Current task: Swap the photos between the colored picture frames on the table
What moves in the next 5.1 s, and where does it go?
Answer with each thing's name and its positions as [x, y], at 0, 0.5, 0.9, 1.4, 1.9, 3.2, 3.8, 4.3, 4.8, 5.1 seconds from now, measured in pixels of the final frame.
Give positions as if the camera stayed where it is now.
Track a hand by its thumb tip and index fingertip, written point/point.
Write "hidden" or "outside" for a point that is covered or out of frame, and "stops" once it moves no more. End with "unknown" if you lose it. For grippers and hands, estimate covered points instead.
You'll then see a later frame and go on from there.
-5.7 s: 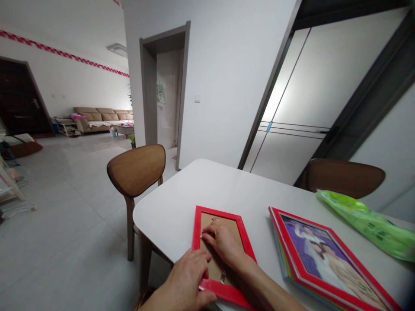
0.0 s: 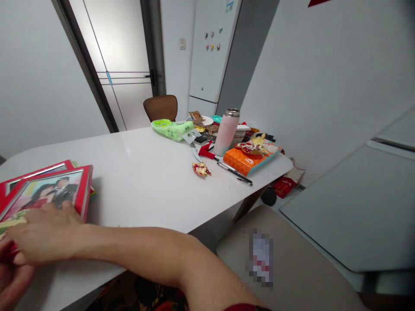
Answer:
red picture frame (red-dress couple): [45, 200] [22, 243] [36, 298] [83, 247] [79, 258] [66, 262] [63, 268] [79, 282] [97, 241] [95, 240]
brown backing board with stand: hidden hidden outside [53, 260] [52, 269] [46, 270] [31, 283] outside outside outside
photo of couple in red dress and dark suit: [45, 197] hidden hidden hidden hidden hidden hidden hidden [98, 239] [95, 238]
right hand: [4, 261]/[9, 237] [36, 240]/[59, 199] [75, 247]/[69, 232] [105, 214]/[102, 207] [105, 225]/[98, 223] [37, 263]/[44, 265] [62, 248]/[65, 237] [51, 261]/[49, 252] [110, 215]/[111, 201] [102, 211]/[112, 192]

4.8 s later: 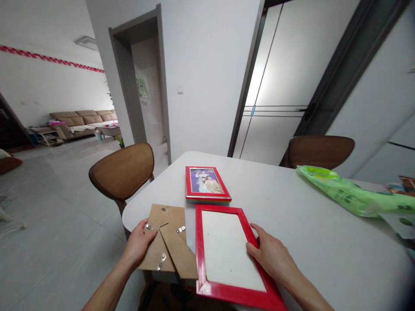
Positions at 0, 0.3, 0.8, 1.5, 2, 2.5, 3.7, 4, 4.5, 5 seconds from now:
red picture frame (red-dress couple): [230, 251] [238, 252] [241, 251] [241, 253] [243, 255] [243, 255] [238, 252] stops
brown backing board with stand: [167, 240] [172, 243] [164, 237] [164, 237] [164, 237] [164, 237] [164, 237] [167, 241] [186, 238] [238, 247]
photo of couple in red dress and dark suit: [230, 249] [237, 249] [220, 224] [197, 243] [197, 239] [222, 238] [238, 249] [238, 251] [238, 251] hidden
left hand: [158, 229]/[155, 220] [167, 230]/[163, 213] [218, 259]/[223, 226] [176, 262]/[175, 241] [198, 272]/[207, 241] [208, 244]/[205, 227] [231, 293]/[229, 261] [178, 287]/[185, 247] [174, 266]/[179, 242] [235, 288]/[229, 261]
right hand: [252, 241]/[250, 224] [260, 236]/[259, 219] [255, 233]/[258, 217] [258, 236]/[257, 227] [209, 227]/[203, 221] [242, 230]/[233, 222] [247, 232]/[248, 230] [232, 237]/[231, 225] [205, 264]/[201, 241] [260, 279]/[255, 258]

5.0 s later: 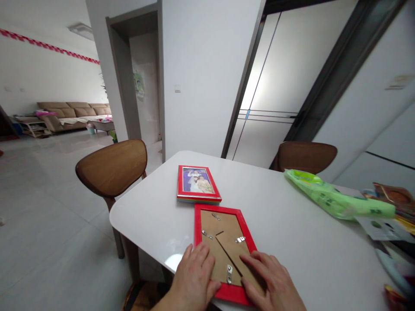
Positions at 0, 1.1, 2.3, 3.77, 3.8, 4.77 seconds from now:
red picture frame (red-dress couple): [224, 249] [222, 247] [217, 246] [219, 249] [219, 250] [302, 237]
brown backing board with stand: [224, 246] [221, 242] [213, 244] [221, 249] [222, 251] hidden
left hand: [219, 286]/[216, 260] [215, 301]/[212, 267] [206, 298]/[204, 275] [221, 279]/[224, 281] [221, 279]/[225, 282] [271, 256]/[270, 235]
right hand: [244, 277]/[240, 257] [240, 240]/[233, 239] [219, 266]/[209, 253] [239, 224]/[237, 220] [246, 228]/[243, 222] [317, 240]/[312, 232]

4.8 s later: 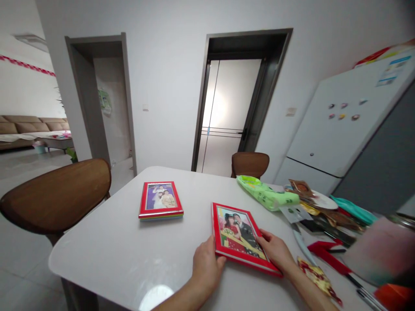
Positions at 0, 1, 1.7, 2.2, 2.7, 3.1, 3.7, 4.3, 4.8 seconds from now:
red picture frame (red-dress couple): [241, 235] [234, 240] stops
red picture frame (purple wedding portrait): [160, 198] [161, 200] [170, 255] [159, 281] [156, 284] [161, 283] [161, 285] [162, 282] [164, 282]
brown backing board with stand: hidden hidden hidden [136, 282] [127, 282] [140, 280] stops
left hand: [222, 260]/[220, 240] [149, 219]/[148, 212] [157, 241]/[158, 220] [134, 282]/[136, 247] [133, 284]/[139, 254] [133, 285]/[139, 253] [133, 284]/[138, 253] [134, 284]/[140, 252] [136, 282]/[141, 250]
right hand: [255, 234]/[253, 229] [181, 206]/[179, 208] unknown

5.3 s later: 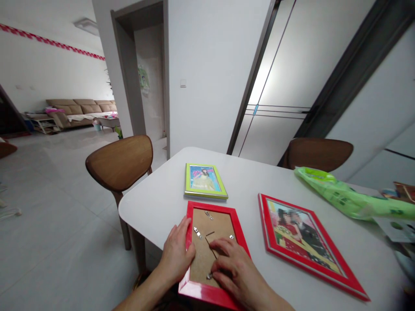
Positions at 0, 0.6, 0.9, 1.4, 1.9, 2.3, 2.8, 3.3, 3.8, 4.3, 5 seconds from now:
red picture frame (purple wedding portrait): [216, 252] [215, 256] [227, 257] [224, 251] [228, 252] [228, 247] stops
purple wedding photo: hidden hidden [229, 248] [224, 249] [229, 244] [187, 230] [186, 237] [188, 236] [204, 217] [229, 244] [225, 245]
brown backing board with stand: [215, 249] [214, 243] [191, 236] [162, 231] [151, 228] stops
left hand: [189, 243]/[191, 218] [198, 238]/[197, 223] [176, 217]/[177, 221] [149, 220]/[147, 211] [247, 293]/[246, 243] [172, 243]/[169, 216] [162, 254]/[164, 234] [183, 272]/[190, 240] [197, 230]/[198, 212] [207, 271]/[208, 237] [198, 284]/[205, 246]
right hand: [215, 272]/[211, 273] [225, 252]/[218, 238] [230, 237]/[228, 222] [247, 241]/[247, 220] [250, 232]/[255, 216] [247, 233]/[250, 220] [245, 235]/[245, 225] [205, 233]/[205, 219] [218, 220]/[212, 213] [239, 229]/[231, 215] [234, 229]/[238, 226]

